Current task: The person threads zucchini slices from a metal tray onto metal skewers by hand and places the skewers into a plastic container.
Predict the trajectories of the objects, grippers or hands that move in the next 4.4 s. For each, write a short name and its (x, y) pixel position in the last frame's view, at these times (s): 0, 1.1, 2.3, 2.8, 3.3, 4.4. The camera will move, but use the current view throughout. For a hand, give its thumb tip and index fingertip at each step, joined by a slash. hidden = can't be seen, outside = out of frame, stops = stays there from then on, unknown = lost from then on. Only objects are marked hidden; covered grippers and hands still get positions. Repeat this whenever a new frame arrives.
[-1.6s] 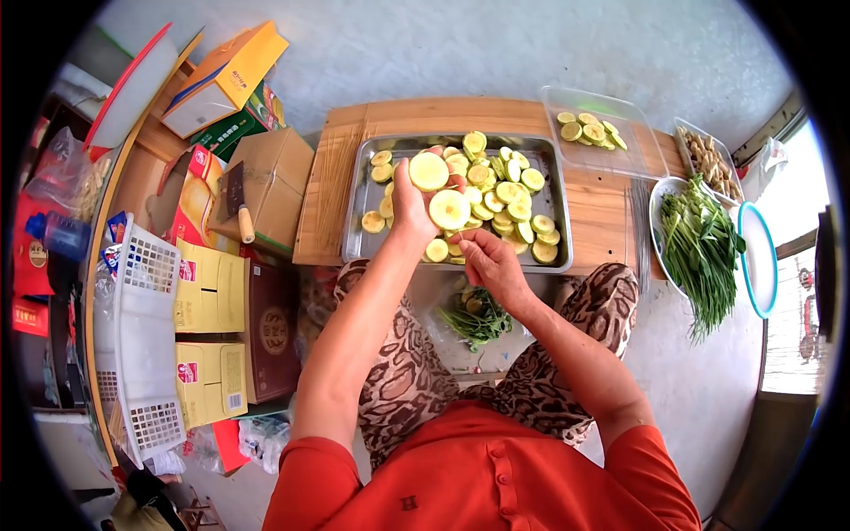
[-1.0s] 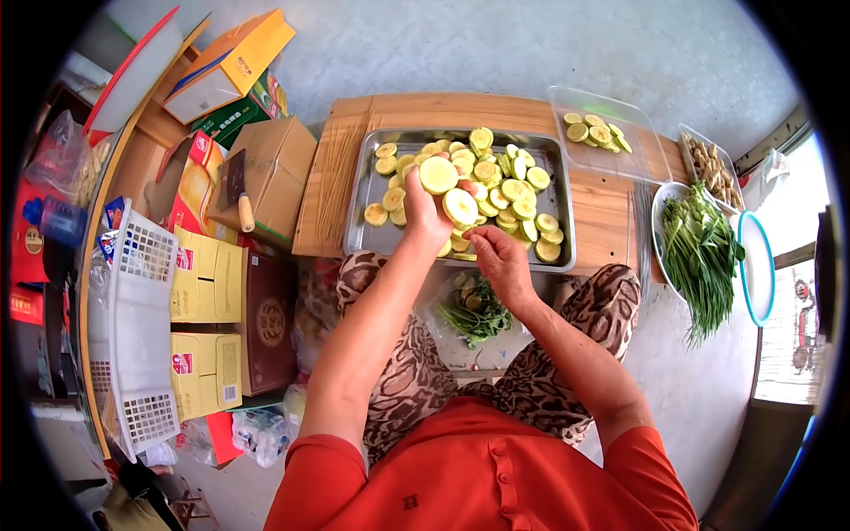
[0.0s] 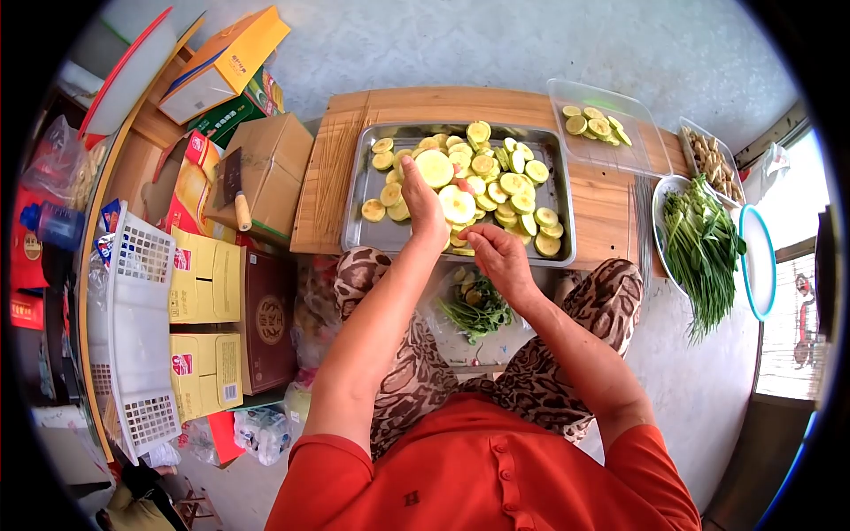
zucchini slice: (433, 169) (442, 162) (614, 104) (613, 117) stops
zucchini slice: (457, 204) (462, 195) (625, 117) (619, 127) stops
thin metal skewer: (466, 228) (475, 217) (640, 148) (633, 148) hidden hidden
thin metal skewer: hidden hidden hidden hidden (635, 233) (657, 243)
left hand: (402, 158)/(440, 153) (424, 161)/(461, 165) (435, 150)/(455, 155) (443, 147)/(468, 158) (444, 159)/(461, 166) (449, 164)/(464, 170)
right hand: (470, 238)/(462, 240) (479, 220)/(464, 228) (641, 152)/(635, 155) (630, 155)/(636, 158) (629, 257)/(634, 255) (656, 260)/(655, 266)

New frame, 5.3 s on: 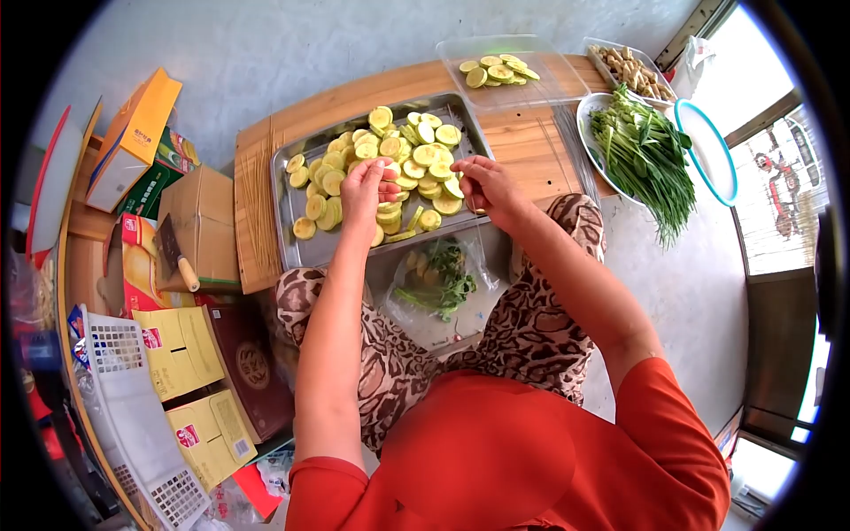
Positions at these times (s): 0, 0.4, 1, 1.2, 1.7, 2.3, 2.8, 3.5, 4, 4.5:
thin metal skewer: (471, 183) (493, 177) (516, 166) (520, 167) (509, 173) (500, 172) (428, 187) (386, 220) stops
zucchini slice: hidden hidden hidden hidden hidden (436, 157) (334, 152) (322, 163) stops
left hand: (381, 161)/(392, 162) (417, 187)/(415, 184) (469, 169)/(465, 157) (458, 179)/(452, 168) (418, 202)/(411, 195) (441, 181)/(436, 160) (314, 143)/(345, 133) (304, 158)/(329, 144) stops
right hand: (461, 167)/(455, 173) (486, 137)/(477, 142) (516, 128)/(506, 131) (517, 128)/(507, 130) (504, 137)/(495, 142) (490, 143)/(481, 148) (438, 183)/(422, 187) (405, 231)/(391, 235) stops

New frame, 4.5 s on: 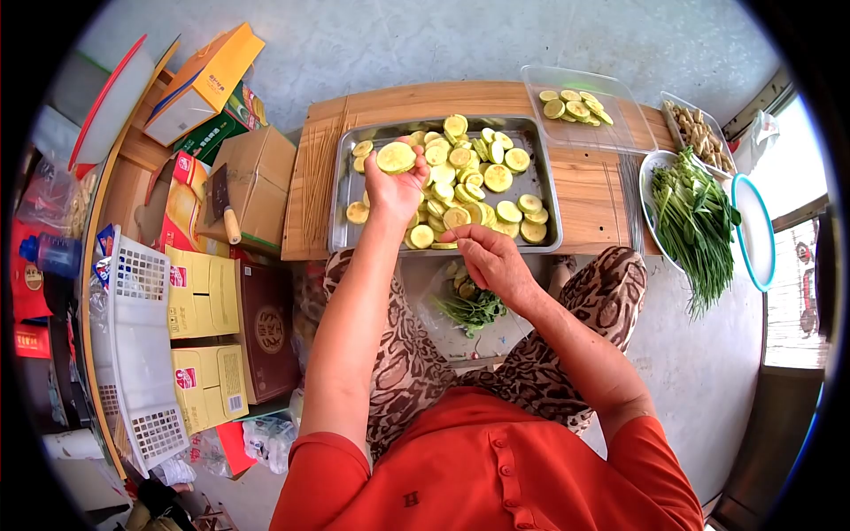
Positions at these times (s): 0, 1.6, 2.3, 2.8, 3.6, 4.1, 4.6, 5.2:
thin metal skewer: (446, 230) hidden (445, 232) (439, 231) (429, 218) (429, 214) (444, 197) (510, 179)
zucchini slice: (396, 158) (393, 157) (396, 156) (398, 157) (405, 162) (408, 162) (433, 169) (508, 145)
left hand: (376, 149)/(407, 140) (377, 148)/(401, 139) (377, 146)/(405, 138) (379, 148)/(406, 139) (384, 153)/(414, 143) (386, 152)/(418, 144) (411, 157)/(442, 153) (401, 150)/(407, 149)

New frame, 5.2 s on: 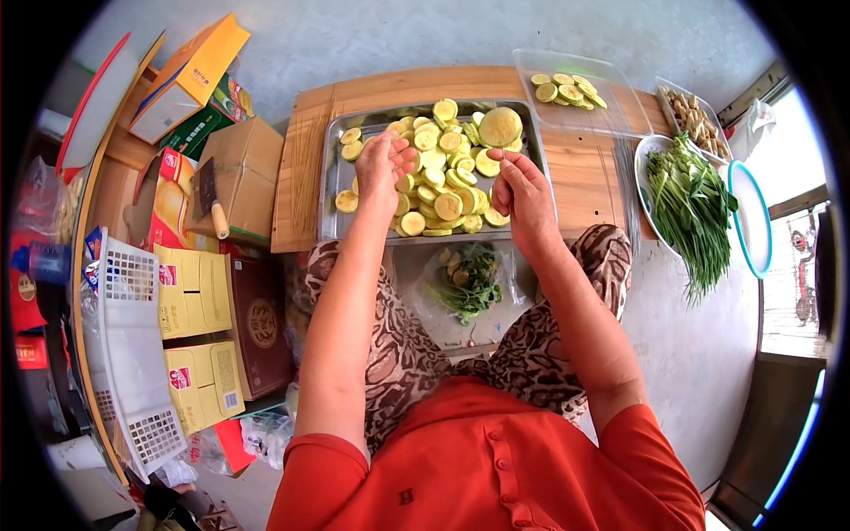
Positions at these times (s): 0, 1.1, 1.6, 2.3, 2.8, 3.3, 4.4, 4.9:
thin metal skewer: (502, 162) (515, 173) (462, 207) (453, 215) (447, 220) hidden (447, 212) (440, 207)
zucchini slice: (499, 127) (516, 130) (447, 174) (439, 184) (434, 191) hidden (433, 184) (427, 179)
zucchini slice: hidden (464, 192) (402, 139) (392, 140) (391, 140) (391, 139) (408, 146) (406, 148)
left hand: (389, 135)/(395, 135) (472, 204)/(465, 177) (381, 134)/(410, 126) (375, 136)/(403, 127) (374, 135)/(402, 126) (374, 134)/(402, 126) (391, 142)/(419, 132) (394, 143)/(423, 134)
right hand: (505, 162)/(489, 158) (520, 171)/(506, 167) (477, 211)/(458, 216) unknown

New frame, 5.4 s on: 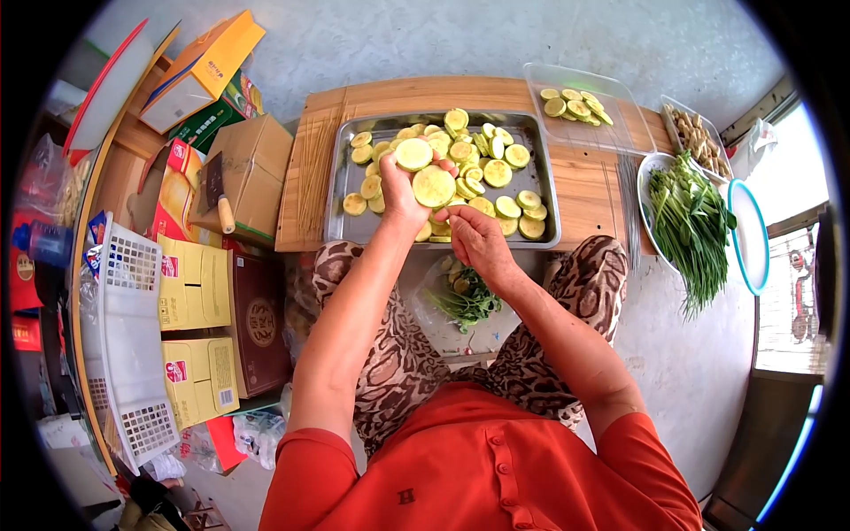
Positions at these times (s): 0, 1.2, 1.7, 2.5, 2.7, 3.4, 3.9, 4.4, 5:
thin metal skewer: (445, 212) (445, 212) (441, 220) (432, 218) (443, 219) (589, 135) (578, 130) hidden hidden
zucchini slice: (433, 186) (432, 187) (438, 193) (385, 177) (395, 173) (561, 93) (556, 101) (557, 108) (557, 108)
zucchini slice: (413, 154) (412, 154) (430, 157) (356, 154) (369, 153) (547, 77) (550, 90) stops
left hand: (402, 150)/(429, 139) (394, 149)/(425, 140) (404, 150)/(438, 137) (341, 153)/(364, 137) (340, 148)/(377, 140) (364, 137)/(382, 136) (375, 124)/(392, 124) (384, 131)/(401, 129) (396, 137)/(418, 141)
right hand: (451, 217)/(439, 222) (447, 214)/(437, 221) (445, 217)/(434, 225) (451, 231)/(444, 232) (460, 225)/(450, 233) (596, 141)/(586, 144) (577, 122)/(572, 130) (604, 166)/(602, 169) (619, 254)/(622, 253)

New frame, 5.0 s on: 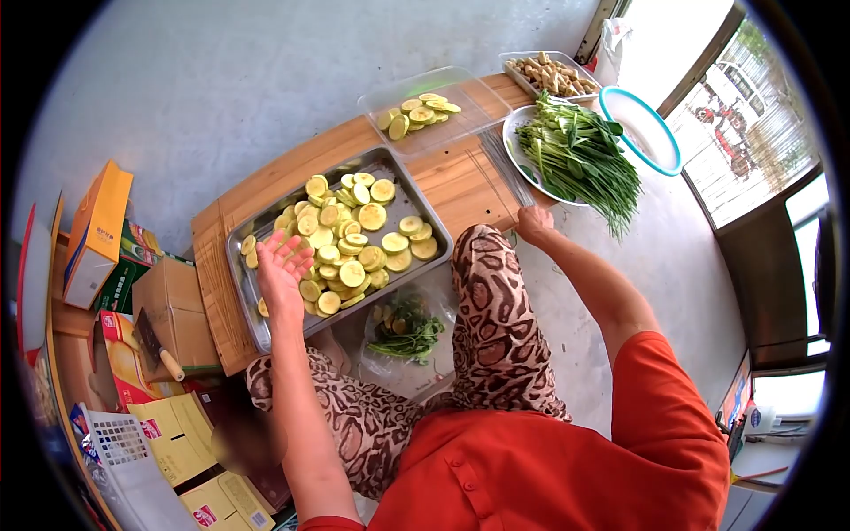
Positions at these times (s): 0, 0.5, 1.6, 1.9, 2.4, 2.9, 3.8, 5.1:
thin metal skewer: (510, 187) (503, 197) (366, 299) (374, 242) (395, 233) (406, 228) (376, 260) (359, 287)
zucchini slice: hidden hidden hidden hidden hidden (363, 249) (306, 230) (288, 240)
left hand: (258, 243)/(281, 233) (259, 243)/(285, 234) (309, 243)/(327, 241) (328, 240)/(335, 240) (358, 270)/(353, 253) (370, 272)/(375, 242) (287, 229)/(311, 218) (274, 240)/(296, 220)
right hand: (519, 224)/(522, 221) (517, 221)/(520, 228) (362, 303)/(365, 311) (373, 240)/(367, 249) (395, 227)/(386, 235) (405, 220)/(396, 228) (380, 256)/(369, 267) (370, 285)/(363, 299)

